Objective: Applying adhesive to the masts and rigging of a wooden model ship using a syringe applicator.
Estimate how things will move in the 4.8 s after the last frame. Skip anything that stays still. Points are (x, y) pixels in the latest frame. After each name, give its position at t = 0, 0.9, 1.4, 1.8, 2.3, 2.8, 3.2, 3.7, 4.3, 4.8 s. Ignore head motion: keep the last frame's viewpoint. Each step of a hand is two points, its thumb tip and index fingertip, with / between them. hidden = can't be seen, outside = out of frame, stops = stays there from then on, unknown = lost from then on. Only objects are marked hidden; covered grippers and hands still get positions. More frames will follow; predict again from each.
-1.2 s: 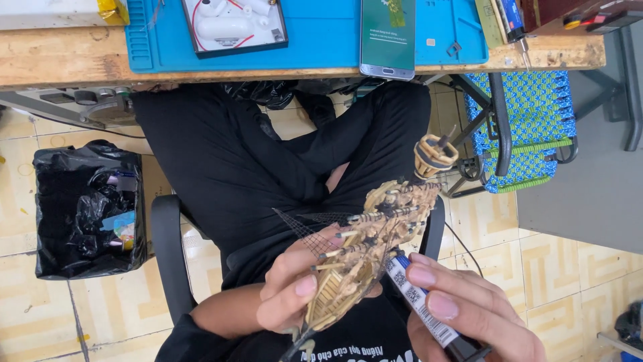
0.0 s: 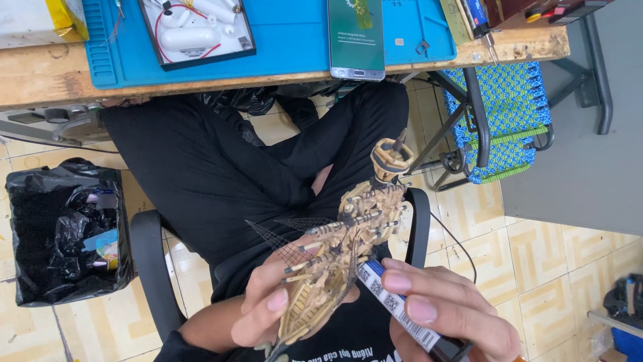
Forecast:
wooden model ship: (337, 256) (322, 250) (315, 252) (318, 250) (315, 249) (326, 258) (342, 258) (333, 257) (342, 254) (329, 250)
adhesive syringe with barcode label: (407, 313) (422, 303) (400, 297) (400, 297) (421, 328) (441, 339) (426, 304) stops
left hand: (288, 294)/(316, 246) (271, 282)/(281, 250) (233, 283)/(284, 250) (271, 302)/(246, 272) (329, 294)/(236, 281) (340, 303)/(253, 285) (333, 300)/(275, 283) (340, 300)/(261, 283) (293, 304)/(283, 278) (268, 274)/(298, 247)
right hand: (395, 302)/(421, 303) (417, 310)/(443, 297) (413, 321)/(428, 299) (403, 322)/(428, 296) (410, 330)/(427, 317) outside/(433, 314) (467, 341)/(449, 282) (455, 346)/(449, 283) (459, 350)/(457, 284) (454, 332)/(438, 287)

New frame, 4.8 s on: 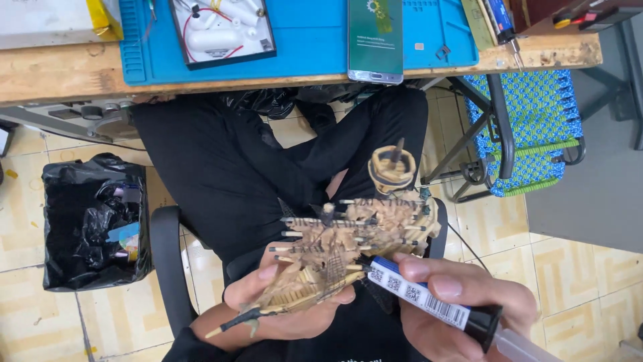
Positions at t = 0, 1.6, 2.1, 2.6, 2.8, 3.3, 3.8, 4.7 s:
wooden model ship: (340, 247) (323, 251) (325, 253) (336, 245) (341, 242) (343, 238) (340, 235) (333, 221)
adhesive syringe with barcode label: (434, 300) (424, 299) (432, 298) (433, 294) (435, 290) (433, 286) (434, 284) (453, 275)
left hand: (277, 268)/(309, 242) (320, 296)/(285, 267) (282, 306)/(271, 264) (267, 264)/(326, 240) (274, 264)/(319, 252) (344, 287)/(295, 264) (338, 274)/(282, 260) (344, 266)/(277, 243)
right hand: (467, 333)/(452, 287) (427, 307)/(435, 281) (447, 318)/(443, 283) (460, 321)/(447, 277) (466, 320)/(453, 275) (479, 336)/(455, 274) (460, 310)/(453, 272) (472, 299)/(455, 252)

